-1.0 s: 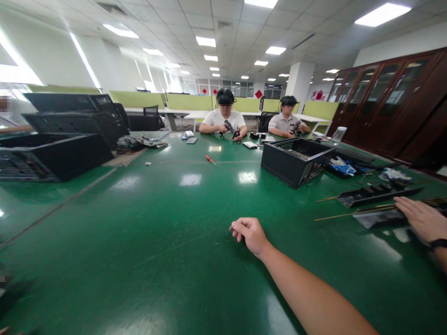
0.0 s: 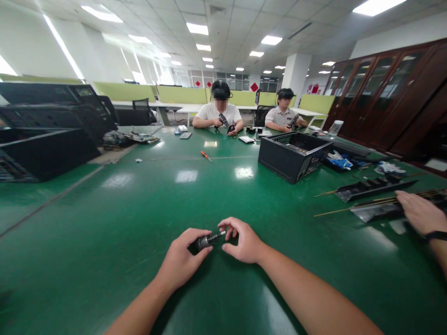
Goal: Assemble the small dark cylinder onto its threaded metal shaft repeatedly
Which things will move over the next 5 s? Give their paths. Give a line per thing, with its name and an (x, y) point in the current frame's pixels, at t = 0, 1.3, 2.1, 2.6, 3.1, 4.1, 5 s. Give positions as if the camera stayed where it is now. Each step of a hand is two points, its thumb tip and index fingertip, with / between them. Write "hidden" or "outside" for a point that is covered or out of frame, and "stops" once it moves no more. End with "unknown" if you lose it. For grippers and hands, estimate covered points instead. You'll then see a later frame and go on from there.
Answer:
right hand: (224, 248)/(218, 227) (220, 247)/(218, 243) (221, 247)/(219, 243) (220, 248)/(220, 243) (221, 248)/(221, 244) (222, 248)/(223, 244) (223, 245)/(224, 242)

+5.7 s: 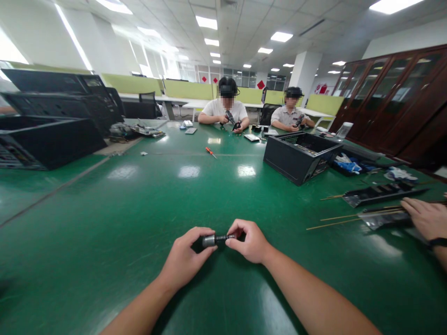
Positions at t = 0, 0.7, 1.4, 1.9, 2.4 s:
small dark cylinder with metal shaft: (210, 241) (209, 240) (206, 239) (204, 238) (200, 234)
left hand: (213, 245)/(214, 235) (212, 244)/(213, 233) (210, 243)/(210, 232) (208, 243)/(207, 232) (207, 239)/(203, 229)

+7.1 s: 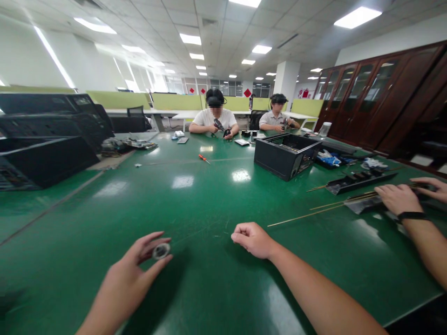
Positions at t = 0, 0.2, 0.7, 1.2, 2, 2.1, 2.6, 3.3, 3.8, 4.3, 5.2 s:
small dark cylinder with metal shaft: (161, 250) (219, 232) (218, 239) (219, 239) (221, 243) (221, 243) (222, 243) (221, 242) stops
left hand: (185, 251)/(178, 233) (221, 240)/(218, 231) (224, 242)/(222, 234) (224, 245)/(224, 235) (225, 248)/(226, 237) (225, 248)/(226, 237) (225, 248)/(226, 238) (224, 245)/(225, 236) stops
right hand: (232, 238)/(236, 244) (236, 245)/(232, 235) (236, 244)/(232, 229) (235, 245)/(231, 234) (231, 247)/(230, 242) (231, 247)/(230, 242) (232, 246)/(232, 243) (233, 244)/(234, 242) (232, 245)/(235, 241) (233, 244)/(236, 241) (234, 242)/(237, 240)

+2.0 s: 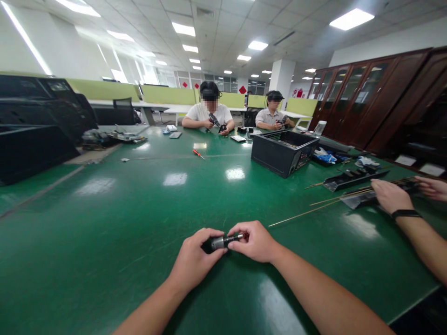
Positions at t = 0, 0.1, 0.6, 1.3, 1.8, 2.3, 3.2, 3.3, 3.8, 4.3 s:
right hand: (230, 247)/(228, 241) (229, 247)/(228, 242) (230, 245)/(230, 242) (231, 244)/(232, 241) (231, 245)/(233, 240) (232, 243)/(234, 240) (233, 241)/(236, 239) stops

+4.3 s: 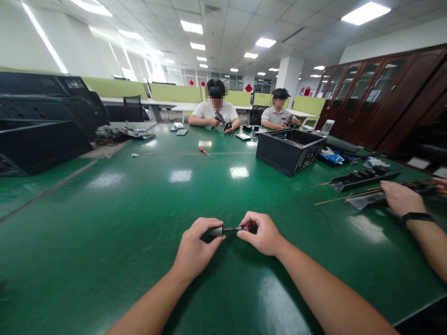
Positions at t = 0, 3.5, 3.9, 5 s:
right hand: (238, 233)/(241, 231) (240, 233)/(232, 233) stops

